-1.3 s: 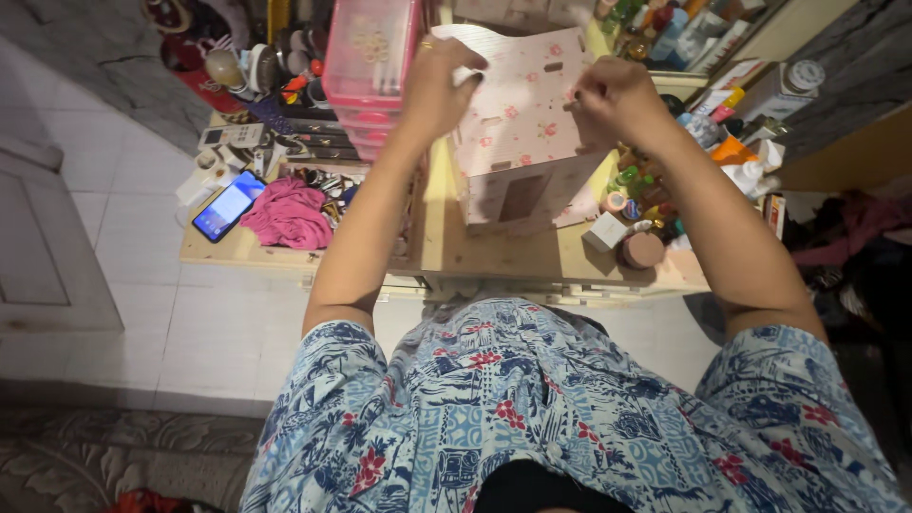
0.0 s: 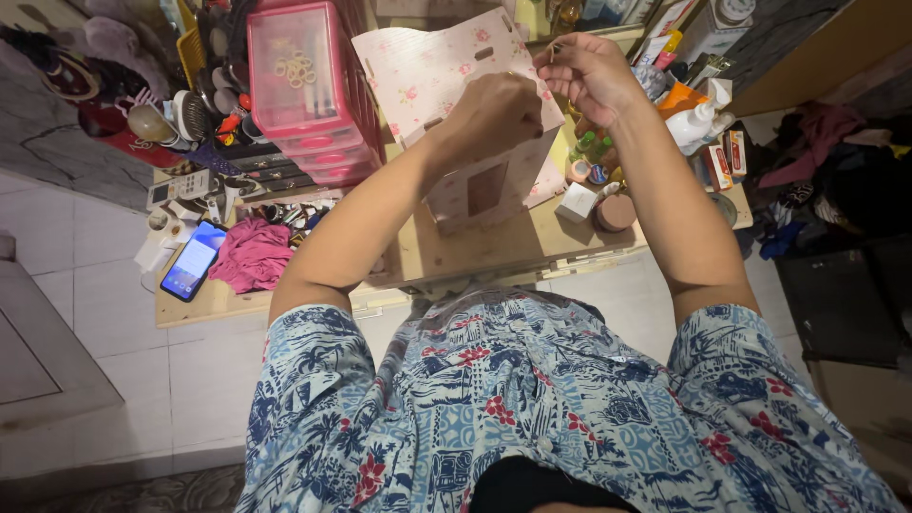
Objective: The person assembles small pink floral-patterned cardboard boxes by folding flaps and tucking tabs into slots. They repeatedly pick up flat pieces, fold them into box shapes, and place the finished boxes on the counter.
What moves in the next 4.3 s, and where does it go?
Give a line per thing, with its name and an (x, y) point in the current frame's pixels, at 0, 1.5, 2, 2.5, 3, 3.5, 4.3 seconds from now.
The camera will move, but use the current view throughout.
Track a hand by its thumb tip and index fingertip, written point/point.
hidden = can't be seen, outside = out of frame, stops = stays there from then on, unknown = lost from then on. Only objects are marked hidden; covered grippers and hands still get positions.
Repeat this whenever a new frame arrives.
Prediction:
pink floral slotted side panel: (445, 78) (449, 96) (449, 96) (442, 108) (438, 119) (466, 80) (560, 87)
large pink floral back panel: hidden (396, 134) (396, 134) hidden hidden hidden (370, 155)
pink floral panel with window cutout: (489, 190) (489, 190) (489, 190) (489, 190) (489, 190) (489, 190) (460, 203)
left hand: (533, 125)/(530, 123) (273, 56)/(270, 57) (267, 83)/(271, 64) (378, 129)/(381, 125) (363, 120)/(366, 118) (366, 124)/(341, 102) (370, 157)/(363, 115)
right hand: (557, 52)/(554, 47) (332, 36)/(335, 36) (320, 26)/(315, 26) (521, 81)/(525, 92) (513, 69)/(511, 77) (527, 35)/(533, 49) (609, 61)/(613, 69)

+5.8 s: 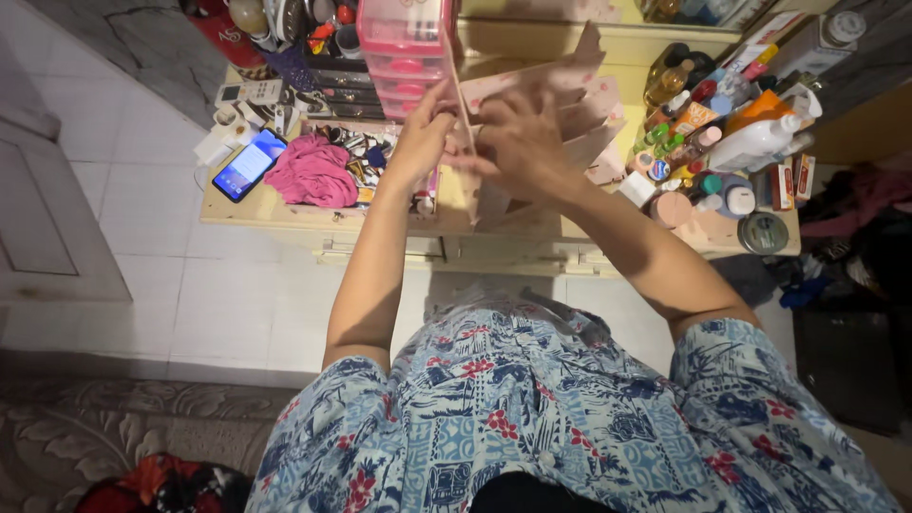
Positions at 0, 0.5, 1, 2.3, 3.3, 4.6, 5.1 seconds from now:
large pink floral back panel: (459, 107) (516, 122) (534, 92) (495, 115) stops
pink floral panel with window cutout: (542, 182) (579, 176) hidden hidden hidden hidden hidden
pink floral shelf panel: (534, 78) (583, 46) hidden hidden hidden hidden hidden
left hand: (450, 121)/(448, 77) (470, 149)/(465, 135) (450, 133)/(456, 125) (427, 130)/(427, 111) (452, 162)/(451, 165) (459, 162)/(459, 152) (361, 37)/(356, 41)
right hand: (468, 172)/(482, 147) (543, 99)/(557, 103) (642, 61)/(635, 64) (539, 89)/(540, 85) (495, 27)/(498, 27) (562, 114)/(561, 115) (560, 120)/(555, 117)

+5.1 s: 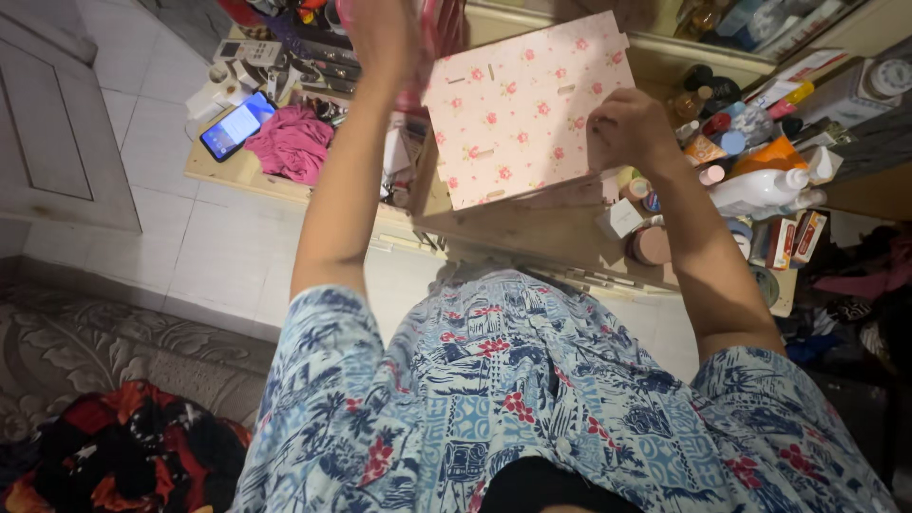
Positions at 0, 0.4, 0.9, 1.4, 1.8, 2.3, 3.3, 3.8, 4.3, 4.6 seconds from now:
large pink floral back panel: (527, 110) (527, 108) (533, 105) (532, 110) (518, 112) (504, 109) (517, 108) (521, 102) stops
right hand: (599, 126)/(594, 123) (601, 125)/(598, 121) (600, 120)/(604, 119) (608, 116)/(608, 118) (552, 36)/(552, 34) outside (595, 158)/(595, 154) (600, 153)/(596, 154) (604, 155)/(604, 151) (612, 146)/(612, 144)

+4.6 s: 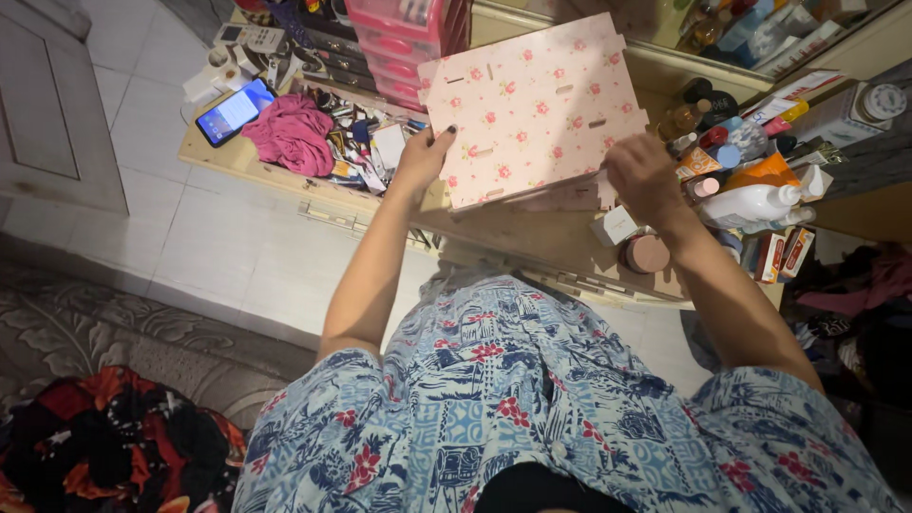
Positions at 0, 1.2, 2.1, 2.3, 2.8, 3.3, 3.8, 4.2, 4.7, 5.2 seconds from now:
large pink floral back panel: (530, 111) (475, 115) (520, 120) (523, 126) (530, 122) (536, 124) (532, 113) (568, 91) (660, 46) (654, 33)
left hand: (452, 128)/(450, 136) (435, 135)/(439, 157) (446, 219)/(452, 167) (459, 197)/(461, 176) (458, 180)/(454, 167) (465, 221)/(455, 164) (470, 192)/(456, 160) (450, 189)/(456, 161) (452, 176)/(453, 151) (450, 172)/(452, 149)
right hand: (614, 161)/(615, 158) outside (616, 95)/(613, 97) (618, 97)/(615, 97) (622, 94)/(616, 94) (628, 95)/(624, 93) (627, 90)/(623, 86) (675, 82)/(666, 63) (803, 10)/(804, 7) (751, 27)/(742, 31)

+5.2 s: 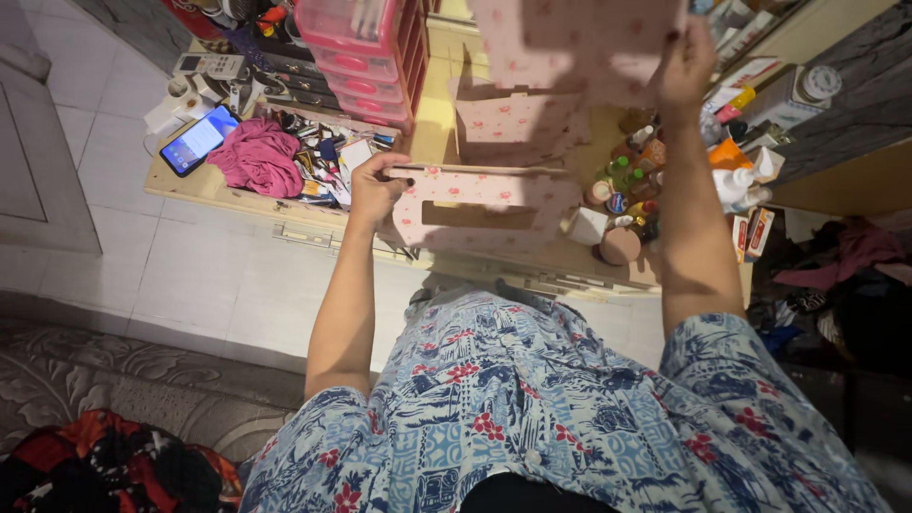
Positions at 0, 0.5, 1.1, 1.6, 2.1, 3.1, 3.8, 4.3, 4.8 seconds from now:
large pink floral back panel: (577, 40) (550, 54) (534, 80) (529, 87) (529, 87) (529, 87) (529, 87) (529, 87) hidden
pink floral panel with window cutout: (482, 212) (486, 213) (482, 219) (480, 221) (471, 239) (421, 244) (530, 108) (587, 82) (554, 152)
pink floral shelf panel: (520, 121) (520, 121) (520, 121) (520, 121) (501, 145) (537, 138) (722, 26) (774, 36) (750, 70)
pink floral slotted side panel: (462, 103) (462, 103) (462, 103) (462, 103) (436, 137) (457, 118) (571, 40) outside (675, 14)
pink floral divider panel: (484, 170) (491, 167) (486, 172) (486, 178) (475, 208) (423, 220) (537, 96) (612, 62) (551, 103)
left hand: (407, 184)/(407, 161) (412, 182)/(410, 160) (409, 186)/(408, 162) (410, 191)/(407, 168) (406, 208)/(405, 186) (344, 223)/(340, 196) (476, 88)/(485, 63) (512, 77)/(524, 59) (489, 164)/(497, 158)
right hand: (678, 30)/(670, 34) (615, 72)/(614, 60) (582, 126)/(588, 99) (535, 129)/(529, 128) (545, 139)/(538, 129) (589, 118)/(589, 98) (810, 18)/(846, 8) (814, 63)/(849, 47) (779, 108)/(810, 95)

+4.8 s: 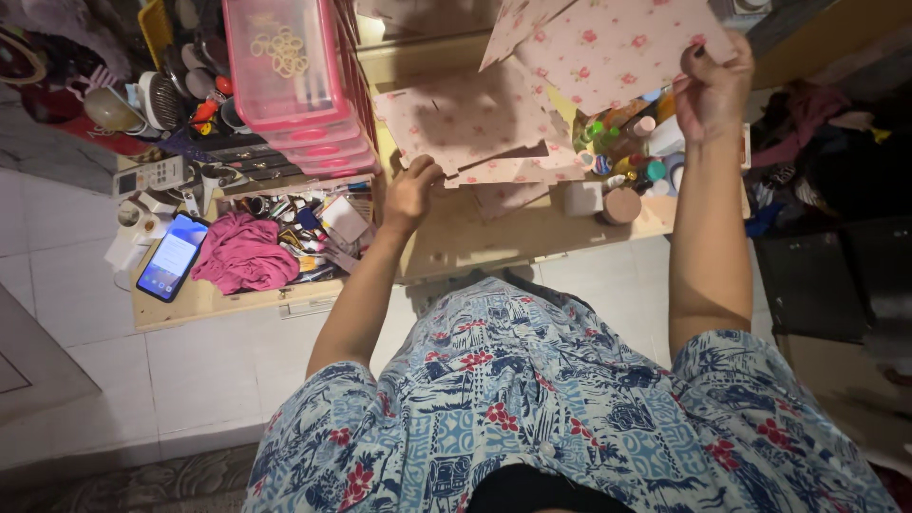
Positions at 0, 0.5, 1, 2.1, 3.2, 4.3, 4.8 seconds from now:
pink floral panel with window cutout: (492, 154) (497, 171) (471, 187) stops
pink floral shelf panel: (620, 50) (604, 75) (557, 94) (603, 60) (553, 84) (499, 140) (502, 134)
pink floral slotted side panel: (520, 24) (526, 47) (494, 54) (428, 58) (447, 119) (464, 76) (449, 56)
pink floral divider panel: (463, 117) (462, 136) (467, 149) (467, 149) (467, 149) hidden hidden
left hand: (434, 182)/(439, 175) (424, 185)/(430, 165) (477, 99)/(473, 73) (425, 90)/(425, 81) (427, 125)/(415, 119) (423, 105)/(422, 107) (412, 101)/(410, 110)
right hand: (692, 53)/(717, 32) (666, 83)/(684, 68) (609, 96)/(624, 82) (667, 88)/(690, 73) (627, 95)/(641, 79) (568, 148)/(560, 113) (555, 148)/(554, 120)

